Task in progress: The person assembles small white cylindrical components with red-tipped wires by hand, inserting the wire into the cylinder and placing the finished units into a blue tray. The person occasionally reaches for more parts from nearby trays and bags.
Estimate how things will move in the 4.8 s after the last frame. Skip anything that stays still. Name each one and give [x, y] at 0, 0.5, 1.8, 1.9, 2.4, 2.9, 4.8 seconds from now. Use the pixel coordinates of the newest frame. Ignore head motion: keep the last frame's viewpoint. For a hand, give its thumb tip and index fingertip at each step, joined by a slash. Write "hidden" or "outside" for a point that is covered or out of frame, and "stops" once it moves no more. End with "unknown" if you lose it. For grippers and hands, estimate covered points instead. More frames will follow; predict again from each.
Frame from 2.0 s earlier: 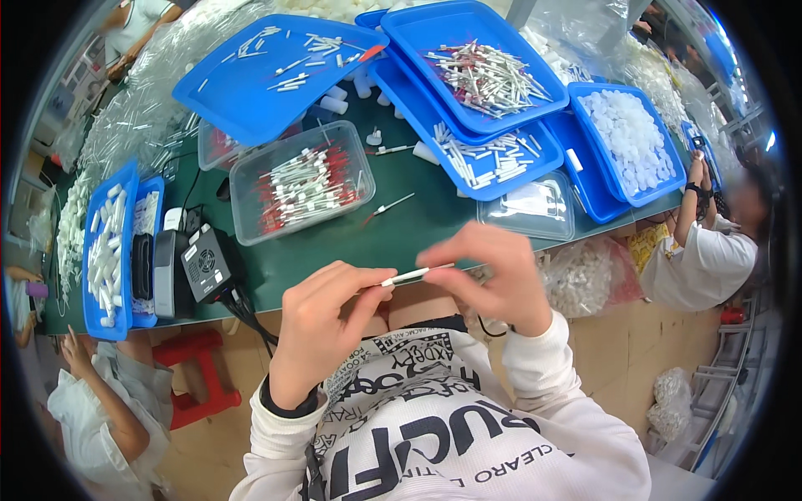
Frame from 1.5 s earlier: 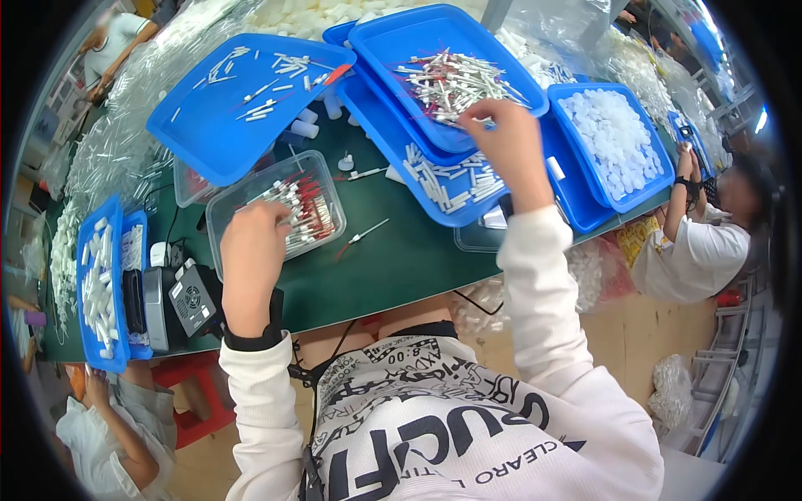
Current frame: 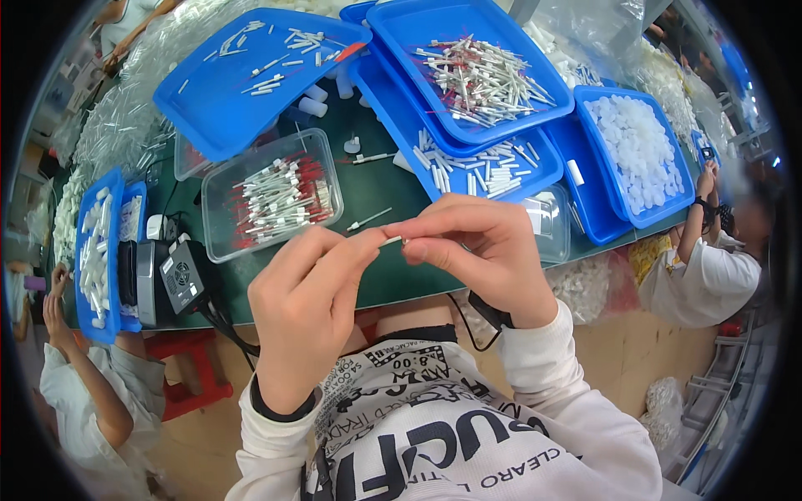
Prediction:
white rod component with red wires: [390, 240] hidden [348, 300] [352, 300] [440, 145] hidden hidden
small white sleeve tube: [405, 243] [374, 294] [360, 295] [364, 294] hidden hidden hidden
left hand: [358, 256]/[371, 235] [350, 302]/[360, 291] [329, 304]/[333, 294] [332, 301]/[335, 291] [300, 231]/[286, 189] [272, 216]/[267, 205] [329, 282]/[333, 269]
right hand: [415, 250]/[399, 233] [393, 302]/[376, 285] [375, 294]/[375, 287] [376, 295]/[376, 284] [466, 150]/[463, 131] [499, 125]/[497, 117] [400, 270]/[386, 255]

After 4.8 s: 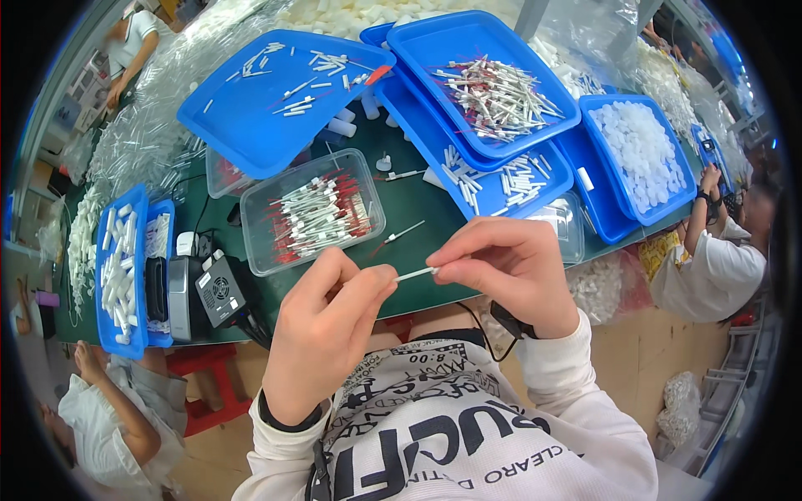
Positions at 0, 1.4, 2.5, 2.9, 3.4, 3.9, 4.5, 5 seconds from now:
white rod component with red wires: hidden hidden hidden [321, 198] [393, 241] [407, 258] [425, 273] [423, 250]
small white sleeve tube: hidden hidden hidden hidden hidden hidden [448, 271] [435, 249]
left hand: [382, 288]/[386, 276] [388, 280]/[376, 230] [303, 213]/[296, 208] [311, 200]/[323, 193] [374, 254]/[385, 244] [388, 267]/[398, 257] [397, 283]/[410, 269] [394, 258]/[413, 235]
right hand: [447, 273]/[435, 260] [417, 285]/[412, 234] [501, 181]/[510, 179] [509, 176]/[514, 175] [493, 191]/[498, 186] [509, 184]/[505, 168] [437, 276]/[431, 246] [445, 257]/[458, 251]

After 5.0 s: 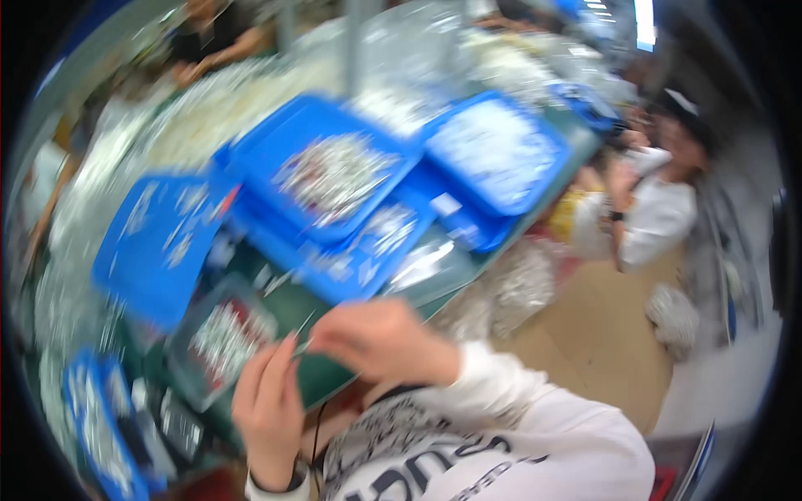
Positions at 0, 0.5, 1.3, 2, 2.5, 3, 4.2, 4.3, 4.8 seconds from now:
white rod component with red wires: [301, 349] [317, 358] [323, 367] [329, 375] [342, 263] [419, 160] [437, 260] [417, 288] [353, 343]
small white sleeve tube: [307, 346] hidden hidden hidden hidden hidden [455, 262] [430, 288] hidden
left hand: [286, 363]/[288, 341] [307, 368]/[304, 358] [313, 380]/[314, 374] [318, 381]/[318, 374] [266, 348]/[248, 321] [217, 346]/[207, 336] [280, 374]/[267, 337] [317, 368]/[299, 315] [330, 338]/[334, 328]
right hand: [318, 349]/[326, 340] [340, 364]/[339, 355] [334, 379]/[337, 372] [345, 385]/[347, 374] [356, 266]/[355, 260] [436, 177]/[423, 167] [477, 273]/[481, 257] [449, 301]/[452, 281] [402, 355]/[392, 349]

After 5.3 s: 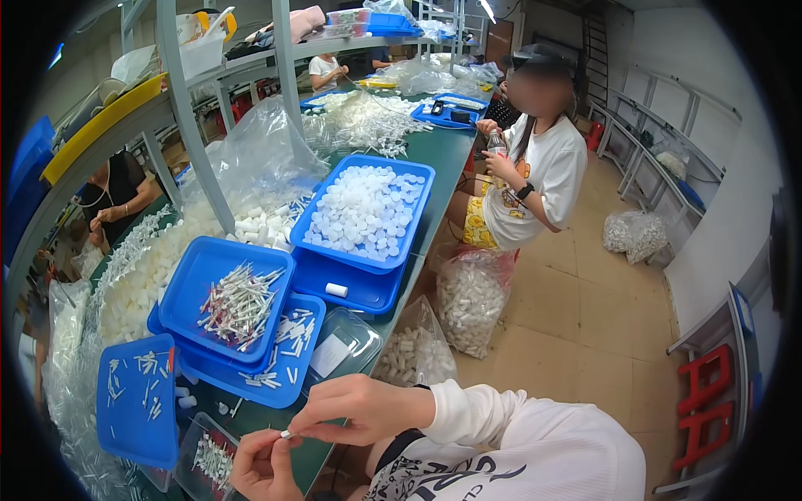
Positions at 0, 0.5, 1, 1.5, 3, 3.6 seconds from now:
white rod component with red wires: [286, 435] [287, 435] [299, 434] [317, 430] [299, 479] outside
left hand: [278, 439]/[277, 431] [280, 439]/[278, 431] [292, 441]/[286, 434] [312, 439]/[308, 432] [296, 483]/[288, 479] outside
right hand: [312, 435]/[296, 431] [314, 438]/[294, 432] [313, 433]/[310, 430] [328, 426]/[322, 421] [307, 469]/[294, 467] outside

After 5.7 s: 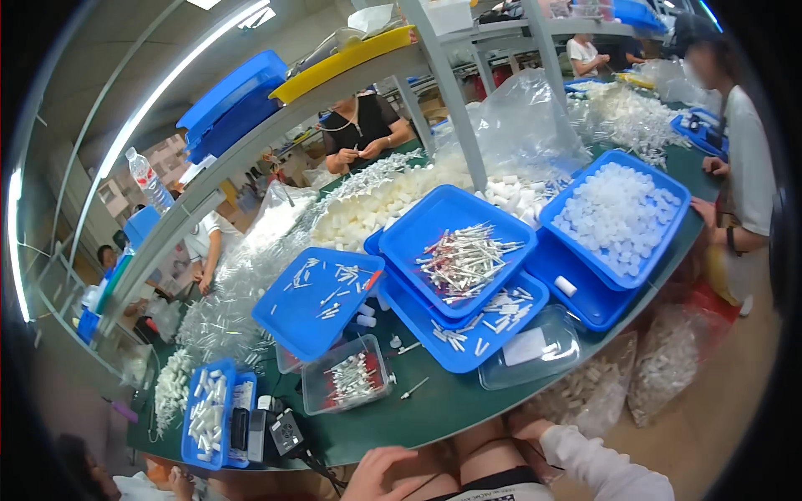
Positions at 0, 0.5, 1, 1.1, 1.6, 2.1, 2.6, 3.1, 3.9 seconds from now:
beige handbag: hidden hidden hidden hidden hidden hidden [488, 426] [538, 446] [639, 443]
left hand: [421, 483]/[415, 453] [441, 459]/[426, 426] [436, 469]/[418, 438] [433, 477]/[411, 444] [427, 485]/[405, 447] [438, 457]/[424, 428] [434, 434]/[429, 404] [442, 432]/[430, 403] [442, 436]/[429, 405]
right hand: [497, 430]/[497, 424] [510, 419]/[513, 417] [509, 419]/[511, 417] [508, 419]/[510, 417] [509, 417]/[511, 416] [506, 411]/[508, 410] [488, 422]/[491, 419] [556, 438]/[562, 430] [677, 442]/[687, 434]

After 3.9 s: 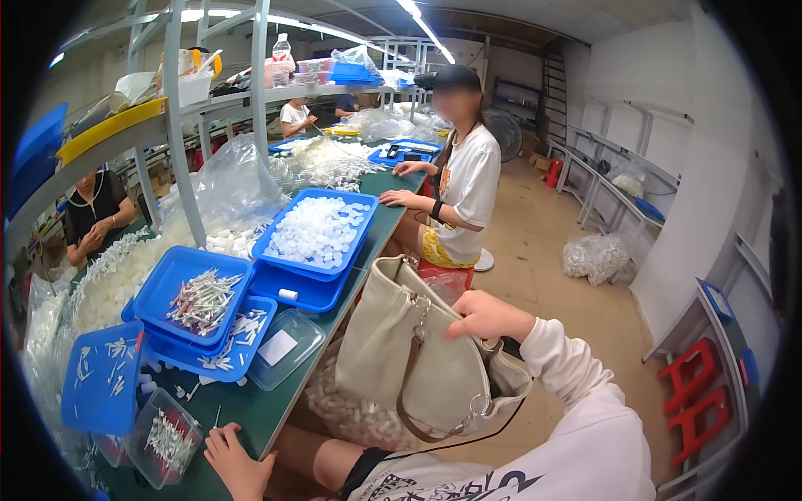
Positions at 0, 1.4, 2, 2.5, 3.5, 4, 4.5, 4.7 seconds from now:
beige handbag: [420, 357] [484, 331] [477, 297] [450, 254] [446, 265] [454, 252] [437, 256] [437, 256]
right hand: [450, 334]/[457, 328] [496, 293]/[499, 295] [496, 261]/[506, 255] [473, 250]/[479, 248] [461, 264]/[466, 260] [446, 271]/[472, 254] [448, 473]/[454, 463] [429, 464]/[434, 457]

